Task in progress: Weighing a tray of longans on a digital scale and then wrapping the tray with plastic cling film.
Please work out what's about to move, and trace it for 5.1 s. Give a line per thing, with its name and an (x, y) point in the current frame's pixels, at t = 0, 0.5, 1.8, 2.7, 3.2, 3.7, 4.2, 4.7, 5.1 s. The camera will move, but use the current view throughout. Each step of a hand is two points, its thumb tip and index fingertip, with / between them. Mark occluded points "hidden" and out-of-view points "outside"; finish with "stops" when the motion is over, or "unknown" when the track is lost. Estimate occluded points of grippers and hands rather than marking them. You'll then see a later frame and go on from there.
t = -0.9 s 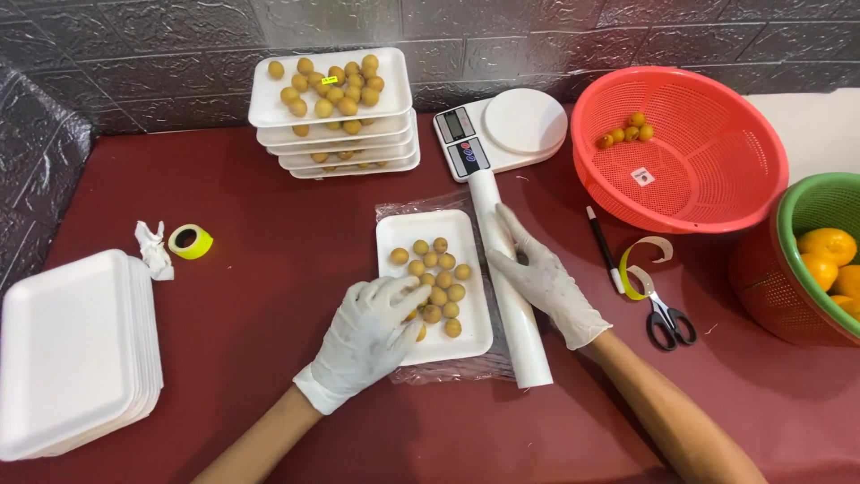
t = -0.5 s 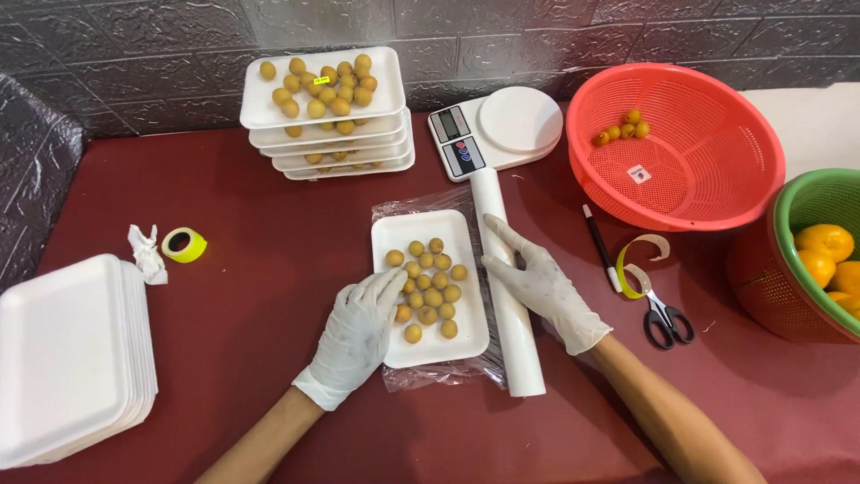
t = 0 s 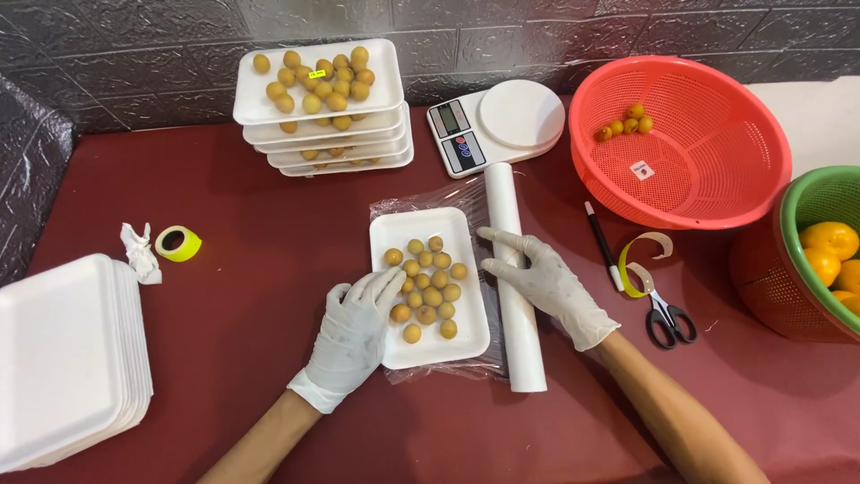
roll of plastic cling film: (513, 276) (514, 271) (514, 270) (513, 269) (514, 269) (511, 266) (512, 267) (510, 257) (515, 259)
left hand: (382, 317)/(405, 274) (449, 385)/(473, 361) (449, 413)/(479, 373) (446, 416)/(477, 374) stops
right hand: (479, 264)/(483, 227) (500, 269)/(484, 218) (494, 251)/(506, 198) (497, 274)/(515, 200) (495, 269)/(522, 198) (494, 263)/(488, 214) (497, 260)/(486, 285) (504, 259)/(482, 266) (501, 257)/(499, 265)

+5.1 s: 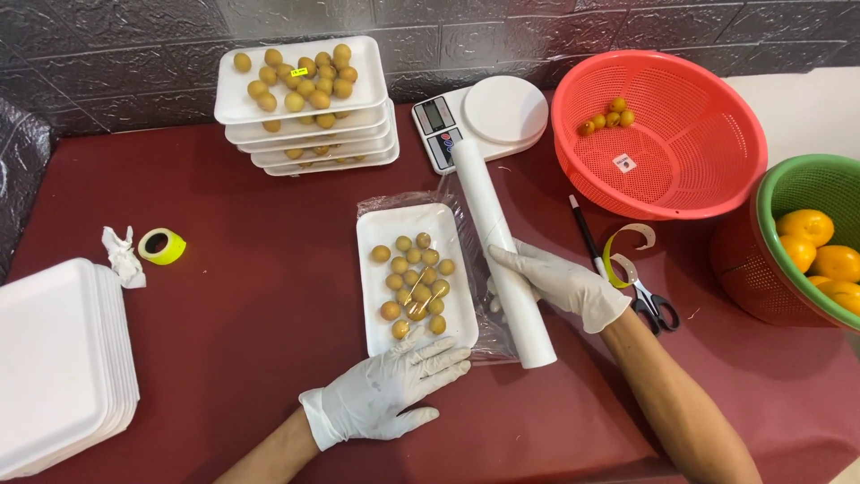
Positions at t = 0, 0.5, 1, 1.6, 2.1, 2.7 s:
roll of plastic cling film: (501, 251) (519, 260) stops
left hand: (436, 412)/(468, 366) (437, 413)/(469, 369) (434, 412)/(467, 368) (435, 414)/(467, 373) (440, 343)/(458, 334) (489, 373)/(489, 347)
right hand: (487, 250)/(486, 259) (501, 262)/(517, 258) (486, 274)/(514, 210) (503, 264)/(497, 219) (498, 261)/(496, 216) (494, 267)/(492, 228)

